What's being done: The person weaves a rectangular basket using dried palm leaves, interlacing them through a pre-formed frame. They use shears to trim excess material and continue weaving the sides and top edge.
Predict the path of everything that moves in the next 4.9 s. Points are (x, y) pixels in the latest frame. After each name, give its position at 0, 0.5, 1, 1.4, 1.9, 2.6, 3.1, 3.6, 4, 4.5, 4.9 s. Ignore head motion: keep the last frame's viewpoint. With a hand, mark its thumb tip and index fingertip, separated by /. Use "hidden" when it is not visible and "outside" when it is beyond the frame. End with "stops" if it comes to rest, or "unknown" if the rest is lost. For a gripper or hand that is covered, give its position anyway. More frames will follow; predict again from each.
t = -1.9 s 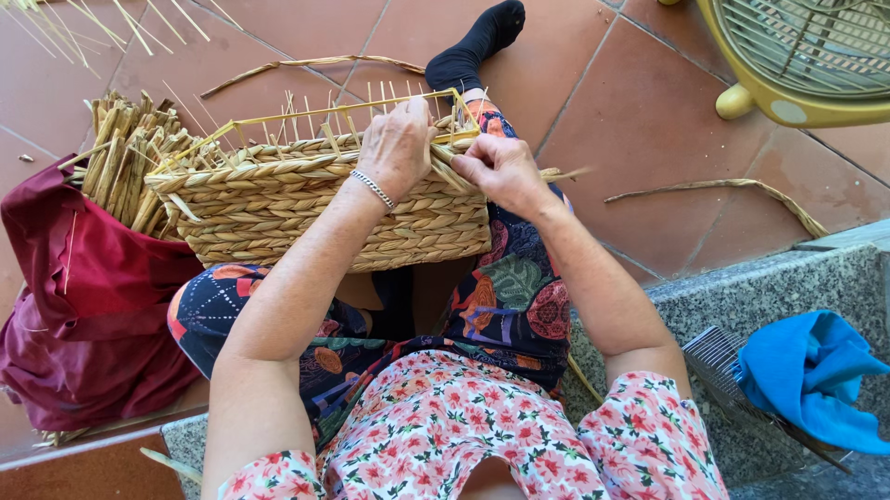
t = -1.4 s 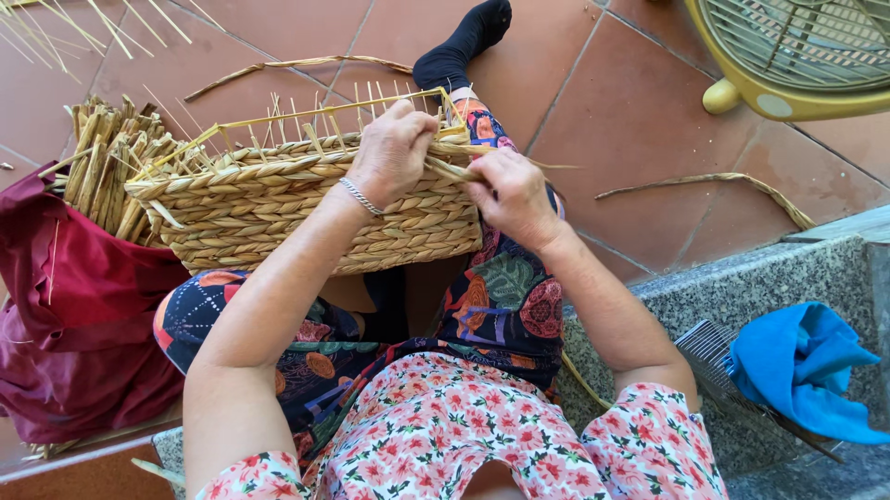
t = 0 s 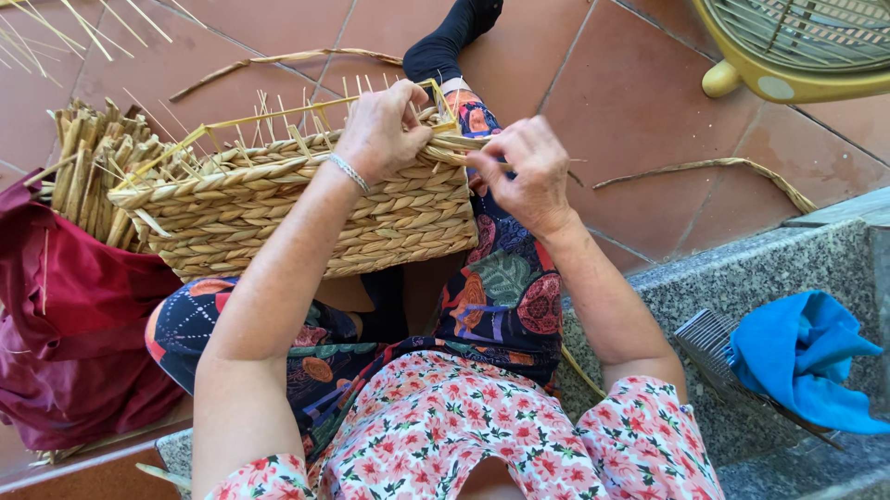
rectangular woven basket: (303, 194) (300, 198) (300, 206) (303, 206) (314, 208) (326, 207) (326, 213) (320, 208) (323, 201) (329, 191) (321, 189)
pale dried weaving strand: (466, 156) (523, 152) (415, 104) (415, 69) (454, 183) (419, 169) (421, 177) (419, 167) (486, 126) (520, 119) (529, 117)
left hand: (427, 129)/(421, 104) (421, 132)/(422, 122) (425, 146)/(420, 139) (406, 91)/(405, 112) (434, 165)/(452, 158) (443, 146)/(441, 146) (432, 140)/(427, 132) (453, 136)/(422, 118) (431, 100)/(435, 111) (445, 177)/(440, 123) (440, 149)/(427, 138)
right hand: (471, 155)/(490, 145) (586, 154)/(586, 141) (442, 168)/(441, 155) (451, 185)/(445, 166) (451, 188)/(451, 173) (480, 159)/(469, 142) (470, 152)/(472, 148) (467, 140)/(474, 136) (503, 121)/(508, 120) (557, 107)/(566, 100) (582, 110)/(588, 113)

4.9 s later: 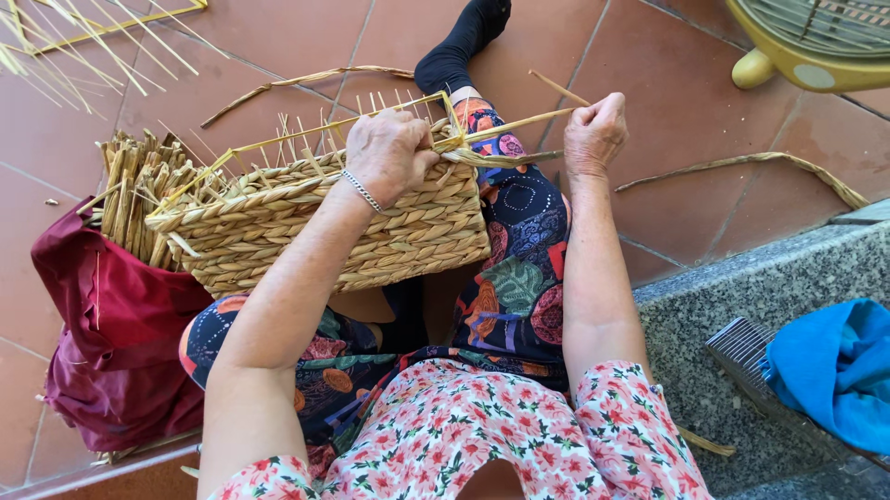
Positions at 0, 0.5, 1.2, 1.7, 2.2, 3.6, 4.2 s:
rectangular woven basket: (323, 206) (301, 217) (369, 204) (360, 203) (329, 210) (276, 239) (269, 239)
black-handled shears: hidden hidden (574, 232) (574, 232) (553, 227) (462, 188) (438, 180)
short dried leaf strip: (705, 443) (705, 443) (705, 443) (664, 383) (603, 365) stops
pale dried weaving strand: (528, 121) (434, 141) stops
left hand: (437, 160)/(424, 150) (379, 180)/(381, 172) (403, 157)/(399, 184) (410, 160)/(411, 177) (392, 189)/(395, 198) (368, 206)/(375, 215) (375, 207)/(381, 215)
right hand: (592, 107)/(598, 110) (563, 130)/(570, 137) (680, 296)/(685, 300) (611, 357)/(616, 359) (543, 239)/(548, 237) (496, 197)/(487, 162) (468, 187)/(453, 155)

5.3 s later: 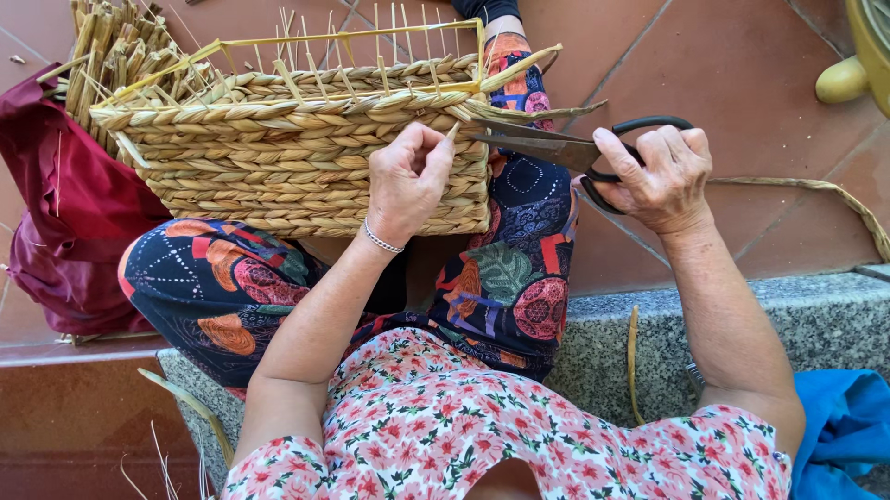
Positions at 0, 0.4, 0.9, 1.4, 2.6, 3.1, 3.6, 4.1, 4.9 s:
rectangular woven basket: (303, 142) (306, 139) (306, 138) (305, 138) (298, 141) (292, 154) (292, 154) (295, 142) (262, 158)
black-handled shears: (577, 153) (594, 158) (572, 141) (552, 140) (565, 154) (563, 147) (410, 189) (154, 176) (164, 151)
left hand: (449, 137)/(445, 141) (462, 128)/(463, 111) (436, 130)/(429, 128) (436, 131)/(430, 131) (443, 143)/(437, 148) (435, 198)/(436, 182) (245, 209)/(241, 212) (176, 163)/(186, 166) (150, 161)/(162, 168)
right hand: (582, 173)/(597, 133) (586, 182)/(609, 140) (575, 160)/(582, 123) (560, 153)/(560, 115) (564, 165)/(571, 132) (552, 178)/(580, 126) (480, 195)/(476, 143) (275, 167)/(185, 131) (259, 144)/(177, 109)

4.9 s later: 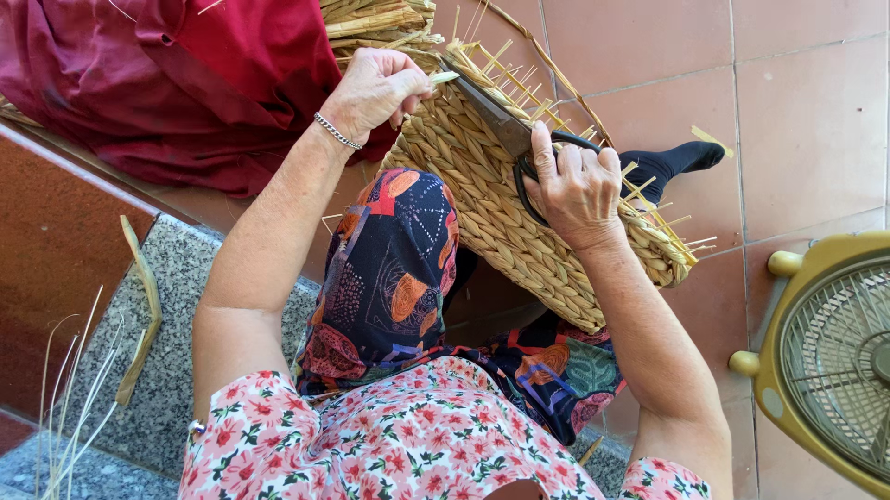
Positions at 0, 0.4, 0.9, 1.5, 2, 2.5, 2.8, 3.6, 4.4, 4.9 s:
rectangular woven basket: (528, 192) (532, 193) (526, 194) (529, 197) (528, 196) (531, 199) (538, 200) (553, 200) (604, 219) (736, 291)
black-handled shears: (521, 142) (525, 142) (549, 140) (544, 176) (547, 174) (545, 177) (560, 185) (688, 346) (595, 359) (617, 358)
pale dried weaving strand: (671, 278) (671, 278) (671, 278) (671, 278) (671, 278) (671, 278) (671, 278) (671, 278) (671, 278) (756, 283)
left hand: (426, 83)/(425, 95) (433, 93)/(432, 105) (408, 78)/(418, 73) (431, 112)/(439, 97) (438, 98)/(437, 95) (454, 108)/(440, 98) (460, 99)/(448, 97) (449, 62)/(436, 34) (669, 259)/(655, 250) (708, 251)/(687, 252)
right hand: (525, 176)/(540, 121) (532, 171)/(541, 120) (538, 178)/(564, 124) (542, 211)/(556, 159) (535, 210)/(558, 160) (537, 215)/(555, 161) (541, 223)/(577, 174) (673, 354)/(714, 353) (591, 353)/(616, 374) (697, 343)/(704, 342)

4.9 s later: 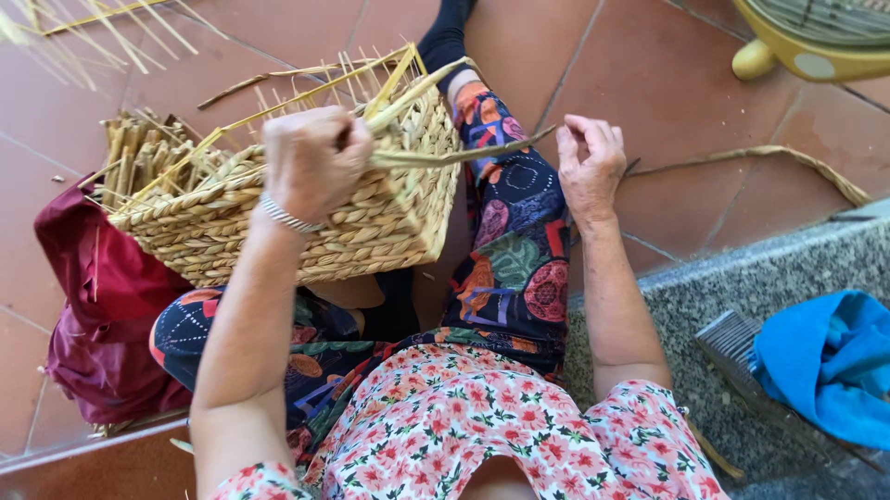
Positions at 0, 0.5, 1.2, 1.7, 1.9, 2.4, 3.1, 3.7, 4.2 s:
rectangular woven basket: (292, 181) (324, 235) (250, 250) (232, 258) (239, 248) (229, 259) (250, 253) stops
pale dried weaving strand: (424, 86) (359, 241) (352, 262) (294, 255) (292, 250) (285, 265) (289, 266) (309, 269) (312, 287)
left hand: (355, 121)/(354, 137) (217, 275)/(219, 270) (226, 276)/(224, 261) (219, 299)/(217, 274) (221, 279)/(223, 266) (239, 306)/(216, 277) (230, 302)/(214, 305) (236, 278)/(222, 258) (232, 277)/(215, 273)
right hand: (560, 133)/(569, 123) (486, 222)/(486, 197) (288, 372)/(281, 339) (239, 277)/(237, 275) (254, 274)/(258, 269) (230, 292)/(230, 283) (261, 277)/(286, 270) (287, 296)/(285, 277) (309, 322)/(304, 306)

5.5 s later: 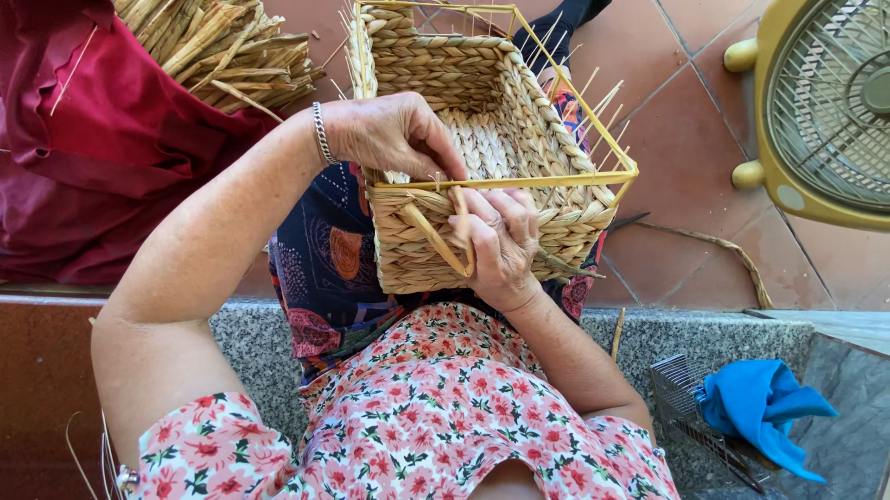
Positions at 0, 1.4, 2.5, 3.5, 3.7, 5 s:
pale dried weaving strand: (456, 236) (466, 143) (489, 188) (541, 207) (515, 263) (336, 271)
left hand: (439, 184)/(461, 178) (486, 82)/(456, 89) (484, 128)/(503, 131) (432, 189)/(423, 144) (465, 242)/(478, 205) (412, 126)/(431, 122)
right hand: (449, 226)/(460, 213) (449, 226)/(428, 204) (507, 195)/(520, 192) (616, 238)/(602, 226) (555, 312)/(534, 290) (496, 185)/(524, 183)

